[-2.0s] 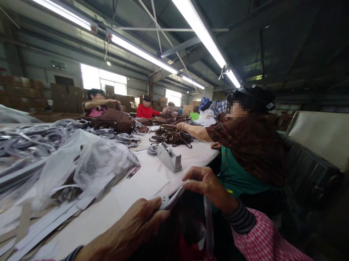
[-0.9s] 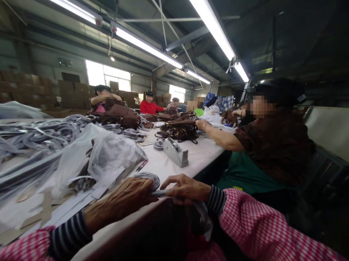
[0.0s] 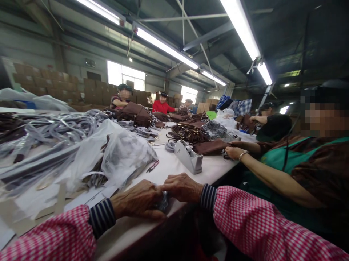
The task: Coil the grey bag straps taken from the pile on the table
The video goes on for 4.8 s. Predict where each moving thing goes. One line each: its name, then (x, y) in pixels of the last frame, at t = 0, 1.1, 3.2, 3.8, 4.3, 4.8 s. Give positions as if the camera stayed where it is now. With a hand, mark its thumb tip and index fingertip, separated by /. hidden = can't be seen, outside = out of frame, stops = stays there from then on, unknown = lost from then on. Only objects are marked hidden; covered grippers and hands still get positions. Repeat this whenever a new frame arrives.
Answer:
grey bag strap: (161, 201) (143, 203) hidden hidden hidden (147, 168)
paper wrapping strip: hidden hidden (82, 197) (87, 209) (94, 184) (174, 174)
left hand: (166, 219)/(157, 206) (130, 209)/(145, 207) (159, 204)/(160, 185) (157, 206)/(161, 190) (157, 203)/(158, 188) (147, 163)/(144, 171)
right hand: (168, 194)/(157, 192) (158, 197)/(154, 198) (116, 185)/(117, 189) (118, 200)/(113, 202) (113, 187)/(120, 184) (176, 191)/(183, 201)

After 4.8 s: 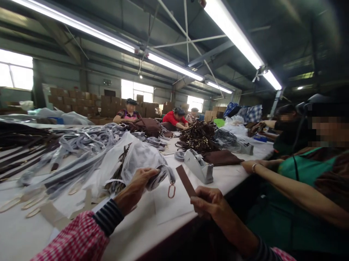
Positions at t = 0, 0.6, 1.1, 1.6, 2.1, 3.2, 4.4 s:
grey bag strap: (160, 176) (165, 180) (168, 182) (169, 192) (168, 198) (169, 196) (160, 184)
paper wrapping strip: (187, 182) (180, 203) (179, 195) (172, 187) (173, 196) (172, 197) (164, 180)
left hand: (161, 171)/(157, 179) (168, 170)/(168, 178) (172, 175)/(169, 183) (174, 195)/(169, 199) (170, 202)/(171, 192) (173, 200)/(175, 200) (165, 179)/(163, 181)
right hand: (189, 197)/(196, 208) (179, 197)/(178, 211) (187, 197)/(182, 186) (177, 197)/(174, 200) (175, 197)/(171, 190) (173, 194)/(173, 198) (173, 190)/(164, 172)

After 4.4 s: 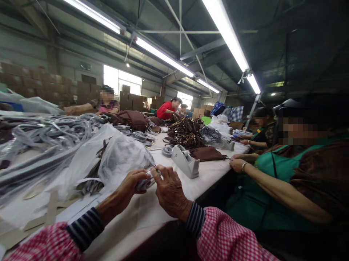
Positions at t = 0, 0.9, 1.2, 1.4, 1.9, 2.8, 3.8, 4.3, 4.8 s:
grey bag strap: (145, 182) (152, 178) (151, 177) (150, 173) (151, 171) (155, 169) (156, 192) (155, 185) hidden
paper wrapping strip: (149, 178) (155, 178) (153, 178) (151, 173) (154, 169) (154, 168) hidden hidden hidden
piece of clear tape: hidden hidden (196, 159) (200, 164) (202, 173) (157, 171) hidden hidden hidden
left hand: (151, 176)/(148, 179) (155, 181)/(151, 179) (153, 180)/(150, 177) (152, 175)/(148, 174) (154, 168)/(151, 171) (157, 170)/(153, 173) (159, 177)/(157, 181) (154, 178)/(153, 176) (34, 111)/(37, 121)
right hand: (158, 187)/(150, 169) (194, 156)/(195, 158) (196, 154)/(195, 155) (200, 159)/(200, 161) (197, 163)/(200, 168) (157, 167)/(161, 176) (161, 176)/(157, 176) (175, 182)/(166, 169) (165, 216)/(161, 204)

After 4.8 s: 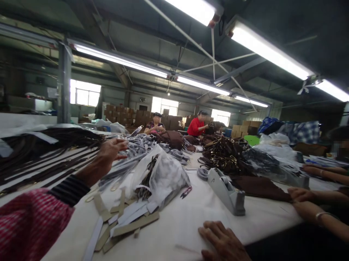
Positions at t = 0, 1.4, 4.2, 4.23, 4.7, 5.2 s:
left hand: (130, 138)/(128, 144) (126, 186)/(126, 190) unknown
right hand: (204, 251)/(199, 234) (164, 239)/(161, 246) unknown

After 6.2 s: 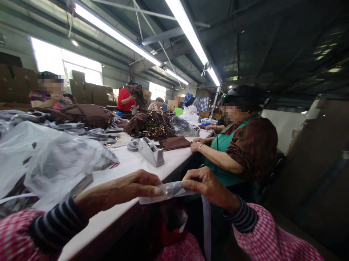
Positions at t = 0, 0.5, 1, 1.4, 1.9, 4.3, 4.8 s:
grey bag strap: (172, 191) (172, 199) (157, 177) (142, 167) (134, 169) (146, 174) (146, 170)
left hand: (165, 192)/(163, 200) (171, 192)/(172, 208) unknown
right hand: (180, 184)/(184, 193) (171, 192)/(175, 194) (160, 181)/(156, 173) (147, 156)/(146, 156) (133, 206)/(127, 222) unknown

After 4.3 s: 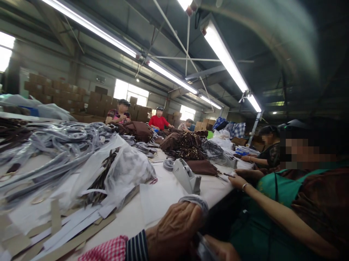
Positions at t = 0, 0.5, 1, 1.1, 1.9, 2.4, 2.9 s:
grey bag strap: (195, 204) (197, 200) (193, 201) (192, 205) (182, 200) (177, 190) (169, 182)
left hand: (204, 226)/(200, 224) (198, 185)/(197, 211) (198, 222)/(198, 221) (196, 229)/(197, 227) (184, 179)/(178, 207) (176, 169)/(175, 195) (166, 162)/(170, 174)

